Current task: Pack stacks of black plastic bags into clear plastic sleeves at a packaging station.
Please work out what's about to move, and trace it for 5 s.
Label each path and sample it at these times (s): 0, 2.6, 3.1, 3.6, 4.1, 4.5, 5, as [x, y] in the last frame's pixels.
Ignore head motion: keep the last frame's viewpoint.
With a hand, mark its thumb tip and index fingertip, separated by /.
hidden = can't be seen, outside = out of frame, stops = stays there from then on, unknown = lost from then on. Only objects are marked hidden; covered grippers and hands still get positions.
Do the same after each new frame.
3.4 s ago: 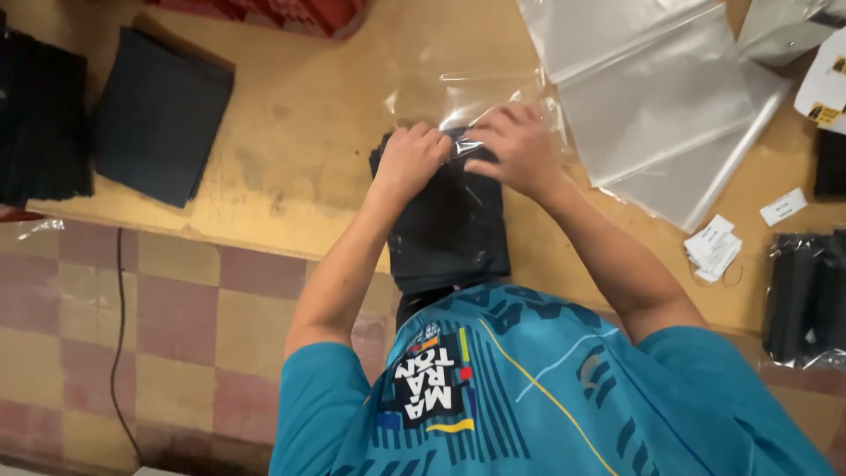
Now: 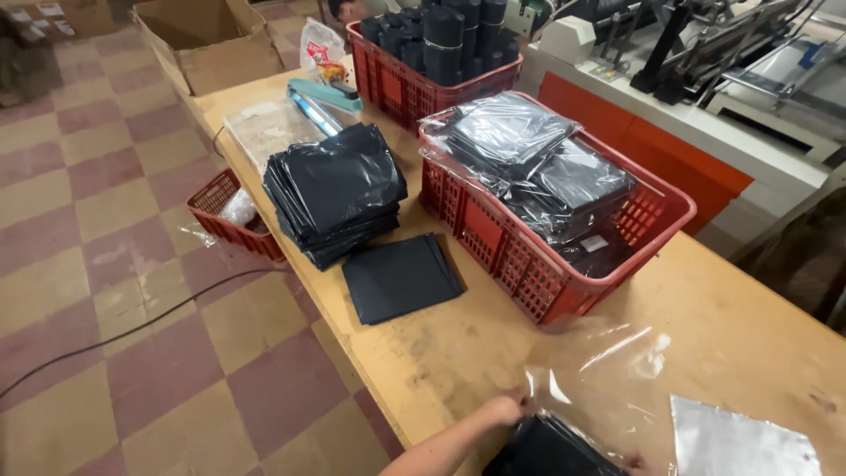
thick stack of folded black bags: [553, 454] [540, 434] [537, 436] [540, 435] [582, 401] [561, 402] [558, 404]
clear plastic sleeve: [592, 390] [586, 397] [575, 396] [545, 430] [581, 414] [555, 415] [554, 416]
left hand: [537, 409]/[532, 405] [536, 410]/[522, 405] [501, 419]/[497, 414] outside/[482, 451] [498, 423]/[503, 416] [525, 417]/[528, 403] [509, 430]/[484, 395]

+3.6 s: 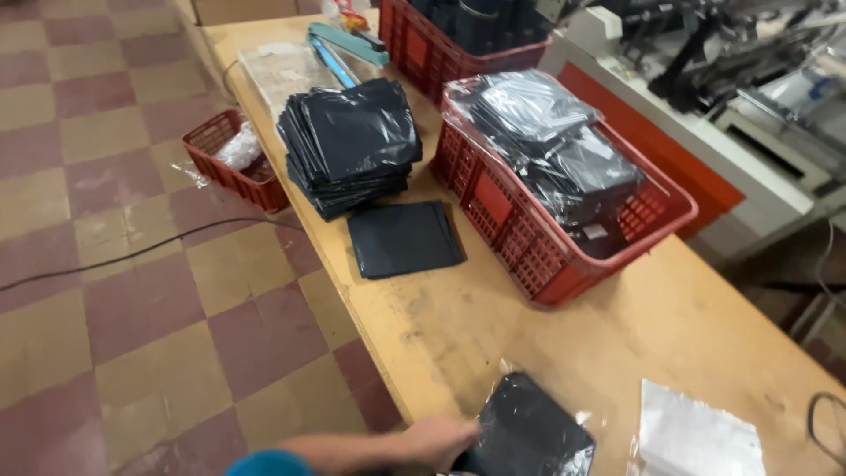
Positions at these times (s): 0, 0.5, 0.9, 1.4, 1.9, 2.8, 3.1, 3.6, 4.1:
thick stack of folded black bags: [526, 430] [573, 400] [551, 399] [546, 402] [523, 444] [505, 376] [523, 374] [517, 369] [532, 374]
clear plastic sleeve: [531, 426] [570, 412] [544, 412] [541, 413] [518, 452] [502, 395] [520, 390] [516, 384] [532, 385]
small white paper label: hidden hidden hidden hidden hidden hidden outside outside [502, 431]
left hand: outside/[472, 440] [490, 414]/[496, 408] [515, 411]/[519, 398] [496, 423]/[475, 387] [500, 448]/[486, 435] [468, 410]/[460, 403] [472, 420]/[464, 405] [484, 452]/[482, 450] [504, 467]/[508, 470]
right hand: [654, 445]/[656, 440] outside [565, 449]/[579, 430] outside/[559, 458] outside outside outside outside [505, 431]/[518, 419]

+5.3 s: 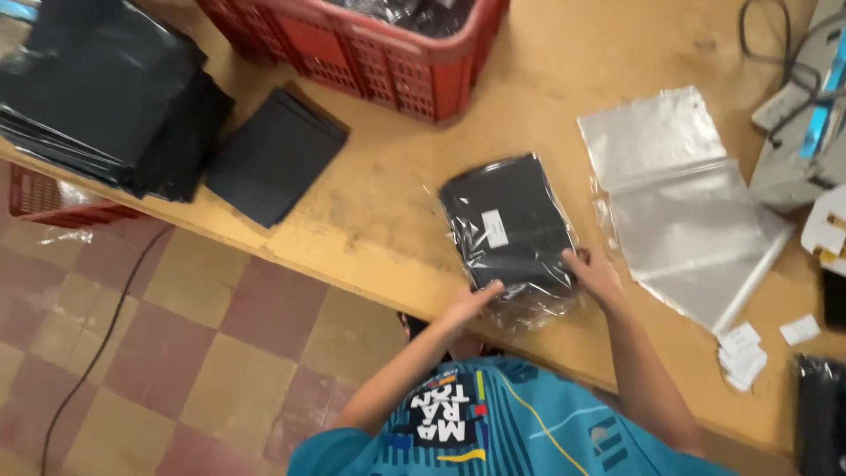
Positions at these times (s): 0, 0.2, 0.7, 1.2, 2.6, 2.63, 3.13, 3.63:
thick stack of folded black bags: [509, 227] [505, 222] [481, 147] outside hidden hidden hidden hidden
clear plastic sleeve: [512, 241] [507, 235] [479, 161] outside hidden hidden hidden hidden
small white paper label: [494, 229] [488, 216] [484, 131] outside hidden hidden hidden hidden
thin stack of folded black bags: [276, 156] [276, 156] [276, 156] [276, 156] [254, 126] [257, 126] [310, 156] [304, 164]
left hand: [500, 284]/[480, 289] [492, 281]/[487, 277] [351, 245]/[353, 250] outside [255, 133]/[230, 118] [255, 136]/[226, 120] [294, 175]/[263, 153] [301, 222]/[302, 231]
right hand: [558, 251]/[571, 248] [545, 257]/[551, 271] [513, 262]/[494, 254] outside [292, 59]/[289, 63] [295, 78]/[293, 75] [369, 162]/[380, 145] [371, 158]/[383, 151]

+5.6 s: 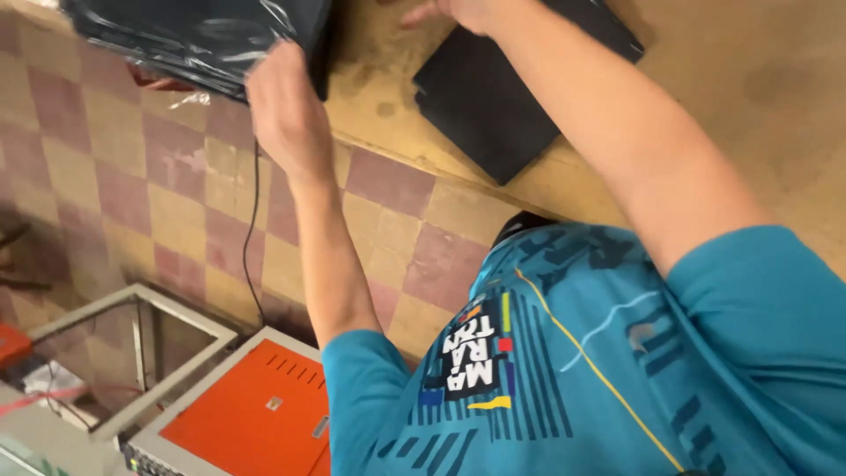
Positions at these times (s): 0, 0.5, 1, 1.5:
single folded black bag: [205, 29] [499, 35] [498, 45] [525, 77]
left hand: [288, 69]/[292, 50] [483, 141]/[496, 129] [487, 94]/[436, 63] [406, 104]/[405, 90]

